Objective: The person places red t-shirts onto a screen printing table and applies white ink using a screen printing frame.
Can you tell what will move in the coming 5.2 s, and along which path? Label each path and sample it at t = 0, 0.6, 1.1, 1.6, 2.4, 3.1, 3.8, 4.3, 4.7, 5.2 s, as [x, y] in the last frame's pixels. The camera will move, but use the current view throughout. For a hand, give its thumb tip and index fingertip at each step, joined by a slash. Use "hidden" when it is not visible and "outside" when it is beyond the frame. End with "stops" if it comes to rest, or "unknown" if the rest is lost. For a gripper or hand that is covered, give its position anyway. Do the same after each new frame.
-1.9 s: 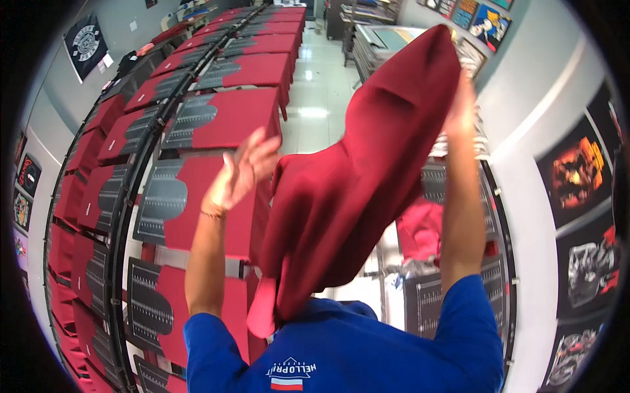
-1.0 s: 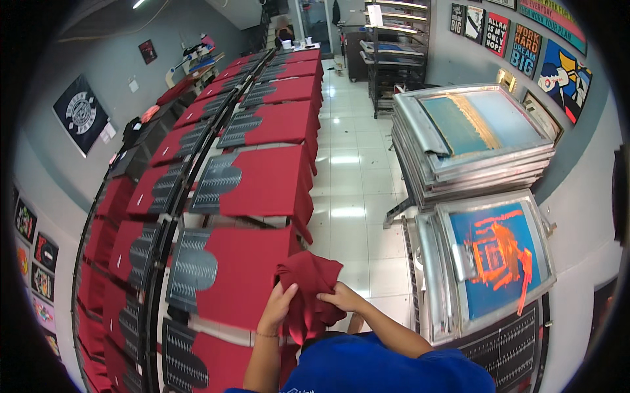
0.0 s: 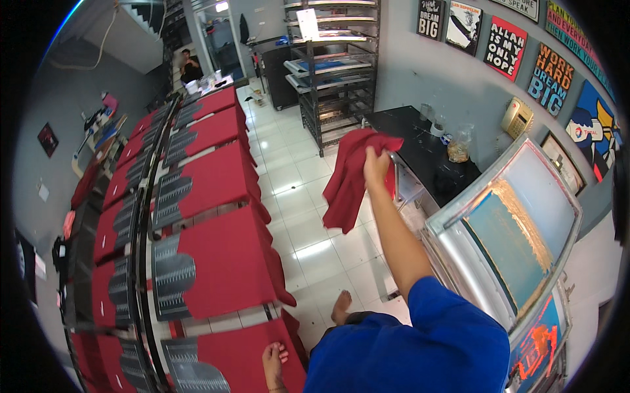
red t-shirt: [352, 177] [383, 139] hidden hidden hidden hidden hidden hidden hidden hidden
left hand: [275, 345]/[280, 344] [313, 252]/[314, 259] [375, 296]/[372, 301] [421, 389]/[417, 389] unknown
right hand: [370, 146]/[380, 145] [336, 289]/[345, 288] [370, 374]/[364, 378] outside unknown

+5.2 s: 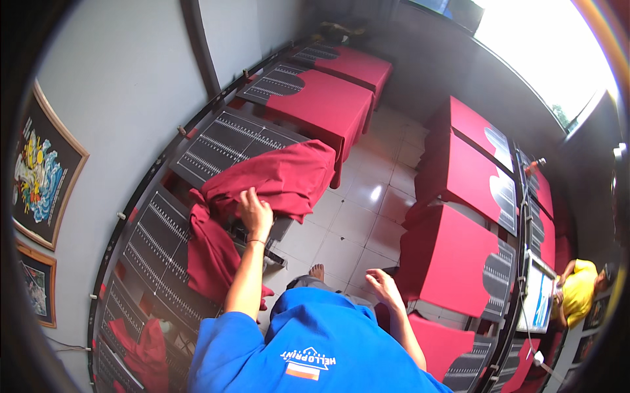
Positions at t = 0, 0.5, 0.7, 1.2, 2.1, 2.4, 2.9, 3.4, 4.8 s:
red t-shirt: [212, 255] [202, 285] [190, 307] [201, 297] stops
red t-shirt: [276, 179] [276, 179] [279, 179] [264, 85] [228, 109] [187, 78] [244, 123] [253, 166] [286, 202]
left hand: [260, 201]/[252, 189] [188, 301]/[185, 300] [165, 323]/[161, 335] [322, 111]/[313, 99] [145, 145]/[129, 154] unknown
right hand: [367, 277]/[369, 272] [325, 185]/[323, 195] [326, 178]/[319, 183] [303, 83]/[294, 83] outside outside [355, 72]/[355, 75] [335, 140]/[330, 141] [377, 181]/[380, 182]

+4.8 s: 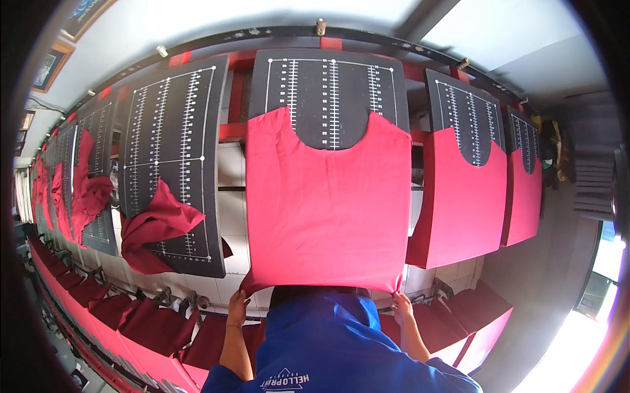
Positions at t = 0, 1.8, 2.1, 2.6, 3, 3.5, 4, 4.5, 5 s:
red t-shirt: [328, 211] [330, 204] [329, 200] [334, 204] [334, 205] [326, 209] [327, 209] [326, 210] [387, 271]
left hand: [241, 290]/[246, 287] [269, 119]/[264, 117] [271, 113]/[266, 112] [306, 129]/[304, 116] [332, 131]/[323, 103] [243, 232]/[255, 231] [233, 229]/[244, 228] [243, 232]/[255, 232] [249, 286]/[240, 280]
right hand: [396, 292]/[396, 295] [389, 129]/[391, 129] [386, 121]/[389, 121] [383, 120]/[391, 121] [428, 141]/[432, 142] [400, 253]/[389, 252] [405, 250]/[398, 246] [324, 201]/[329, 172] [246, 194]/[243, 160]

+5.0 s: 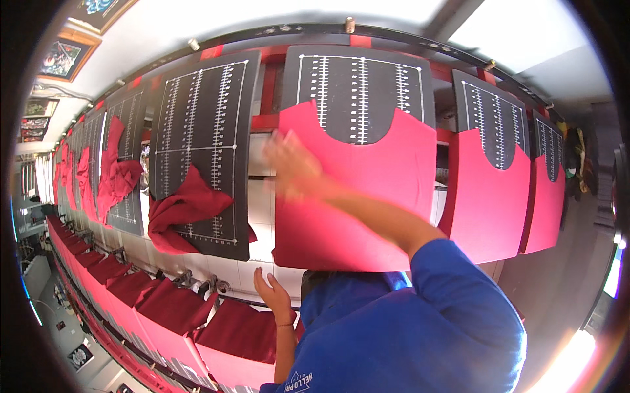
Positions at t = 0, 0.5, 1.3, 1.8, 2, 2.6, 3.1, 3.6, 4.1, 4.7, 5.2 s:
metal screen printing frame with blue stencil: hidden hidden outside outside outside outside outside outside outside [450, 361] [444, 365]
left hand: [270, 274]/[261, 267] [330, 187]/[316, 158] [368, 274]/[390, 266] [401, 289]/[404, 283] [401, 273]/[402, 266] [367, 241]/[357, 234] [391, 240]/[380, 230] [408, 312]/[409, 305] outside [466, 360]/[470, 356] [406, 385]/[411, 374]
right hand: [272, 185]/[270, 152] [398, 150]/[409, 122] [385, 364]/[383, 355] outside outside outside outside outside outside outside outside/[392, 392]

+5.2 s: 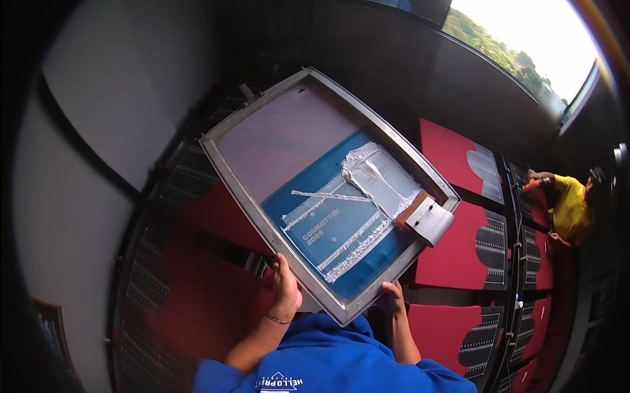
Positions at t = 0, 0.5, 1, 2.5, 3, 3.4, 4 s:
red t-shirt: [212, 305] [212, 305] [212, 305] [212, 305] [279, 222] [307, 246] [309, 242]
metal screen printing frame with blue stencil: [327, 192] [309, 183] [303, 198] stops
squeegee with metal handle: [425, 218] [420, 213] [414, 184] [412, 195] stops
left hand: [274, 250]/[281, 243] [276, 263]/[287, 270] [273, 285]/[272, 289] [272, 301]/[279, 299] [296, 308]/[303, 307] [296, 318]/[292, 323] [289, 318]/[288, 326]
right hand: [384, 285]/[379, 268] [427, 170]/[408, 183] [387, 147]/[388, 157] [387, 156]/[388, 166] [384, 151]/[381, 174] [389, 159]/[382, 165] [389, 160]/[389, 164]

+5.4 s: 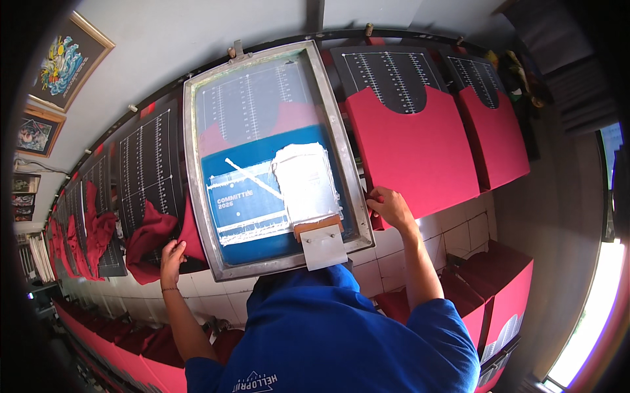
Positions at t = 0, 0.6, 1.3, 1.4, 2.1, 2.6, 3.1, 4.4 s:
squeegee with metal handle: [322, 243] [322, 243] [322, 243] [322, 243] [308, 198] [300, 169] [317, 221] [317, 231]
left hand: [183, 242]/[182, 241] [181, 244]/[179, 243] [221, 280]/[231, 275] [250, 281]/[260, 280] [315, 256]/[326, 266] [314, 258]/[327, 267] [320, 270]/[316, 269] [311, 257]/[316, 242]
right hand: [371, 202]/[373, 199] [378, 196]/[383, 196] [366, 207]/[367, 210] [356, 216]/[366, 206] [328, 201]/[325, 194] [317, 174]/[311, 163] [331, 232]/[322, 219] [331, 247]/[322, 235]

